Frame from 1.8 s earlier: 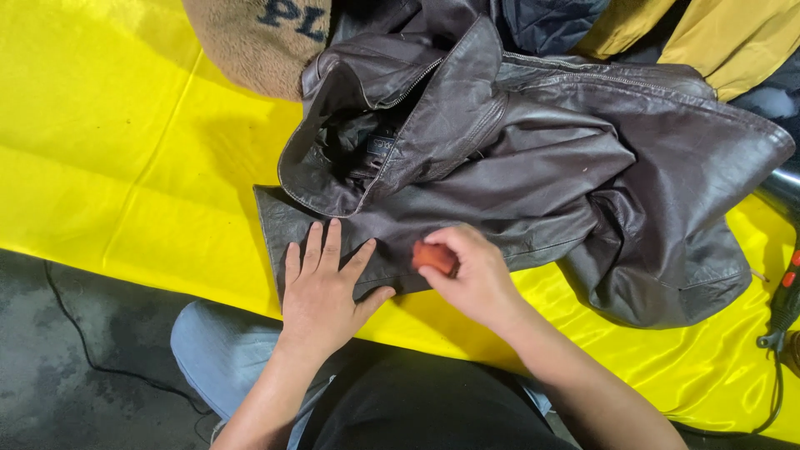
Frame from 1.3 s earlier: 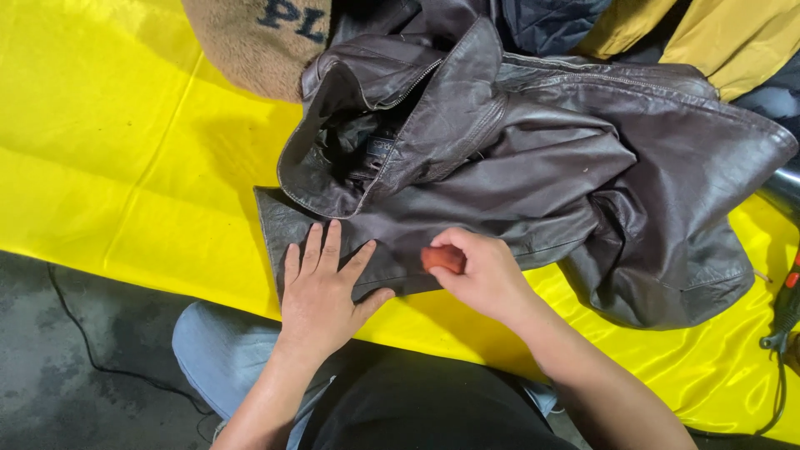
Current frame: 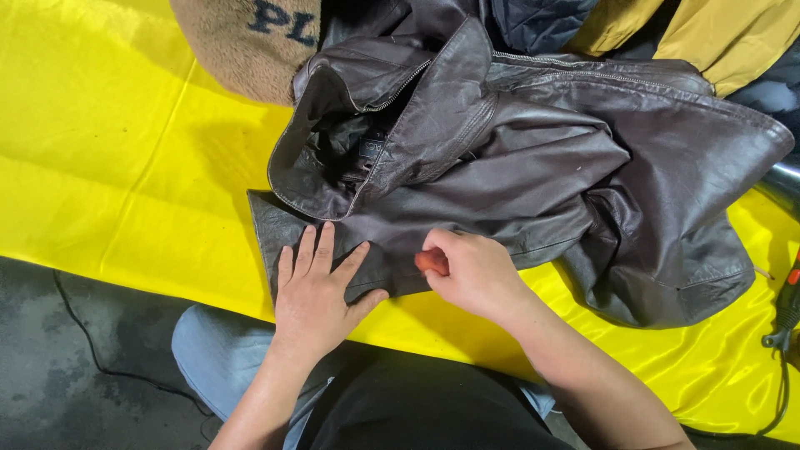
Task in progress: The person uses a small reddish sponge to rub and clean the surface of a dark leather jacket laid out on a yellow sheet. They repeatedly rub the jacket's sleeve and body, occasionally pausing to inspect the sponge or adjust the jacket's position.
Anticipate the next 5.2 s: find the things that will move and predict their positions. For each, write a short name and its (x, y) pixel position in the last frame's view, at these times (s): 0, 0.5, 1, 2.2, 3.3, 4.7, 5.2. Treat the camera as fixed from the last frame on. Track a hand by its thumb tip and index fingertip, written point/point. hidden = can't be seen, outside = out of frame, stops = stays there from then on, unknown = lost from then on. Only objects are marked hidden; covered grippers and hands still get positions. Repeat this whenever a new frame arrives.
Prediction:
small reddish sponge: (431, 261) (434, 260) (429, 260) (502, 241) (478, 266) (483, 268) (482, 278)
left hand: (382, 289)/(365, 247) (384, 288)/(365, 247) (383, 288)/(364, 246) (382, 288)/(364, 247) (455, 271)/(448, 257) (465, 292)/(465, 277) (464, 287)/(463, 278)
right hand: (427, 274)/(424, 254) (430, 269)/(425, 254) (428, 273)/(425, 253) (495, 246)/(522, 211) (468, 282)/(481, 249) (482, 282)/(484, 274) (456, 299)/(478, 276)

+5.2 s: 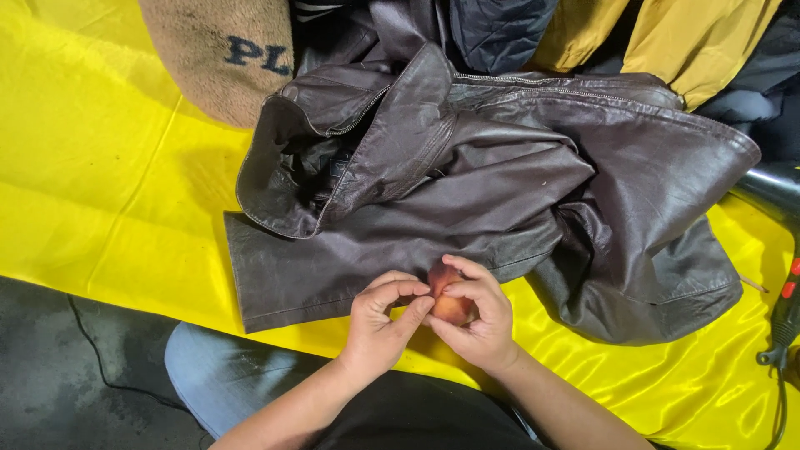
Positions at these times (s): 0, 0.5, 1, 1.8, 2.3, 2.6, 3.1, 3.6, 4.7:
small reddish sponge: (449, 294) (443, 290) (442, 298) (440, 297) (436, 297) (432, 298) (434, 295) (426, 296) (461, 307)
right hand: (425, 314)/(444, 292) (443, 298)/(448, 294) (444, 306)/(449, 301) (443, 303)/(439, 297) (441, 308)/(438, 302) (436, 305)/(430, 297) (437, 299)/(433, 295) (430, 305)/(424, 297) (459, 308)/(452, 304)

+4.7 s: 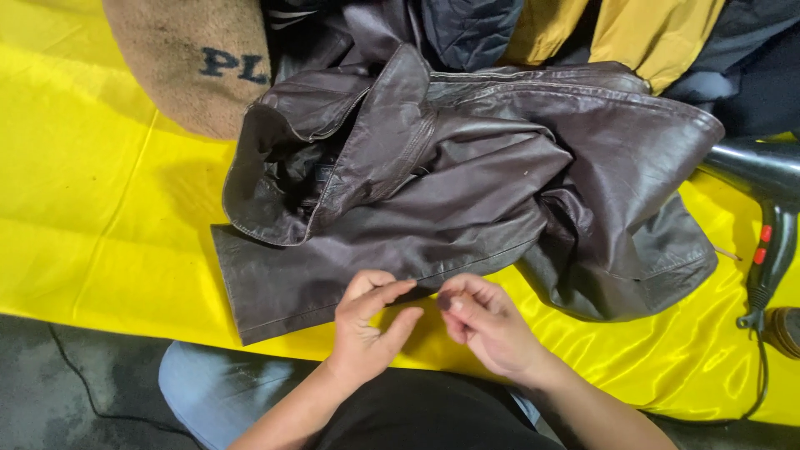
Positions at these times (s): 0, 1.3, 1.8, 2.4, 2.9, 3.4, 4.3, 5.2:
small reddish sponge: (455, 301) outside (718, 298) (572, 249) (374, 285) (385, 280) (401, 292) (375, 298)
left hand: (417, 307)/(412, 285) (389, 313)/(392, 300) (382, 306)/(389, 299) (356, 300)/(355, 291) (355, 306)/(352, 290) (352, 312)/(344, 295) (327, 333)/(317, 314) (326, 333)/(317, 312)
right hand: (453, 302)/(446, 299) outside unknown

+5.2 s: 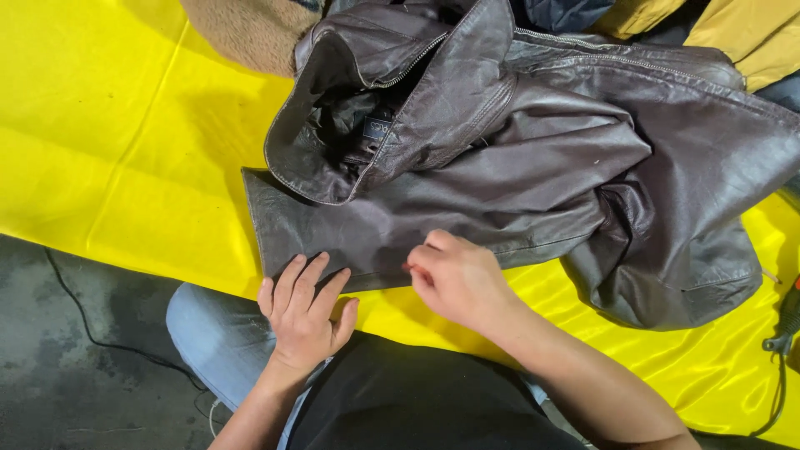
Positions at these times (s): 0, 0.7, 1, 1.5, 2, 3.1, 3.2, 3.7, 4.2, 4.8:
small reddish sponge: (411, 267) (446, 257) (406, 262) (422, 260) (464, 256) (467, 258) (429, 274) (458, 267) (511, 252) (490, 263)
right hand: (418, 273)/(418, 271) (449, 262)/(446, 258) (417, 267)/(413, 262) (429, 268)/(422, 261) (455, 260)/(454, 251) (452, 268)/(464, 246) (426, 281)/(430, 264) (445, 277)/(465, 248) (494, 258)/(504, 245) (472, 275)/(489, 259)

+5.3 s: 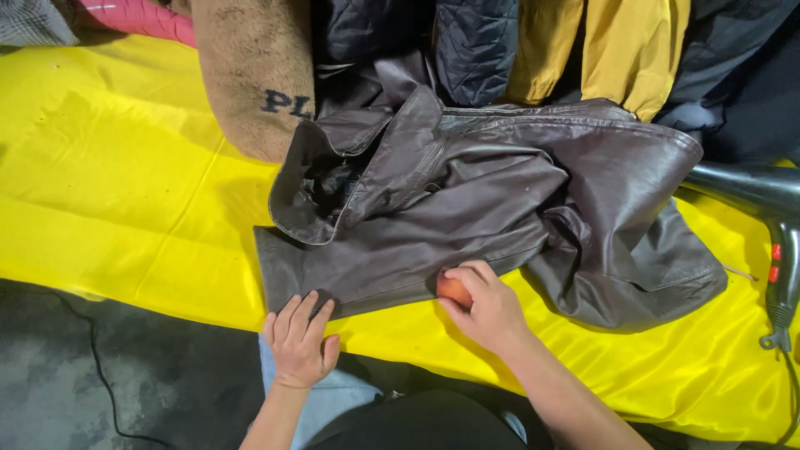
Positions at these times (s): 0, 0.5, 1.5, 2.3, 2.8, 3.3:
small reddish sponge: (452, 289) (454, 293) (394, 284) (414, 302) (491, 278) outside
left hand: (337, 331)/(331, 301) (335, 330)/(329, 304) (367, 270)/(379, 261) (367, 276)/(377, 267) (365, 277)/(375, 267) (355, 280)/(365, 266)
right hand: (440, 305)/(447, 277) (445, 304)/(446, 269) (394, 294)/(390, 286) (415, 302)/(410, 305) (492, 283)/(483, 275) outside

